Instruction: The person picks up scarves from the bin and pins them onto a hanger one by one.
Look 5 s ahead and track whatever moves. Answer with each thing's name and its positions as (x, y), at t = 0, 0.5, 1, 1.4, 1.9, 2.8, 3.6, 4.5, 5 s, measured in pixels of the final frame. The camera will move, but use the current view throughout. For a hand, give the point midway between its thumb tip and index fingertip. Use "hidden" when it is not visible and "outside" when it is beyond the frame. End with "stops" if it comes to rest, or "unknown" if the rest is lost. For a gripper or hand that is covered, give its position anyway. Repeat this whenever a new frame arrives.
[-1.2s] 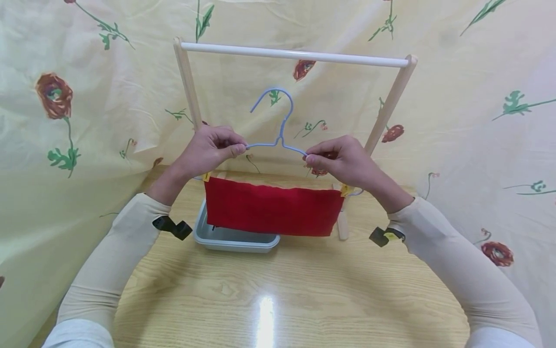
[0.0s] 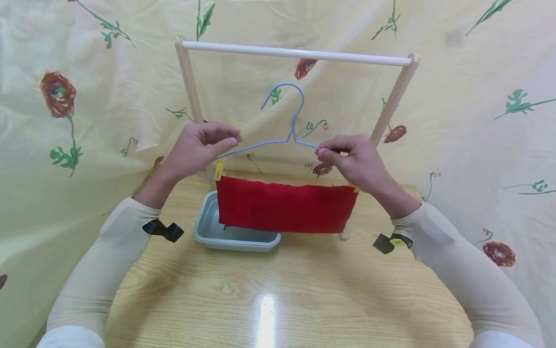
blue wire hanger with red scarf pinned by yellow pegs: (288, 196) (298, 194) (310, 186) (316, 181) (324, 172) (319, 153) (308, 153) (305, 161) (305, 160)
left hand: (246, 140) (209, 133) (204, 139) (212, 143) (216, 145) stops
right hand: (326, 153) (343, 147) (358, 138) (367, 131) (374, 119) (363, 95) (346, 105) (341, 119) (338, 122)

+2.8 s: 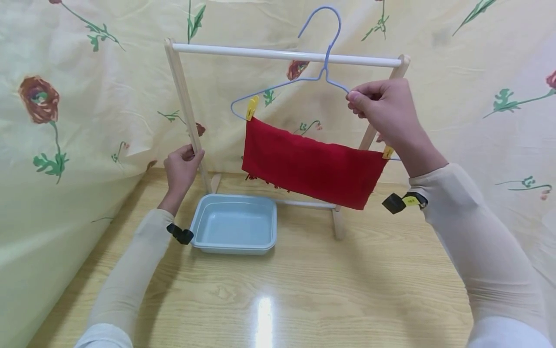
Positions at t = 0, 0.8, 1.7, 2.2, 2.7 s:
blue wire hanger with red scarf pinned by yellow pegs: (314, 154) (302, 155) (300, 163) stops
right hand: (355, 96) (339, 106) (334, 120) (331, 122) (334, 127)

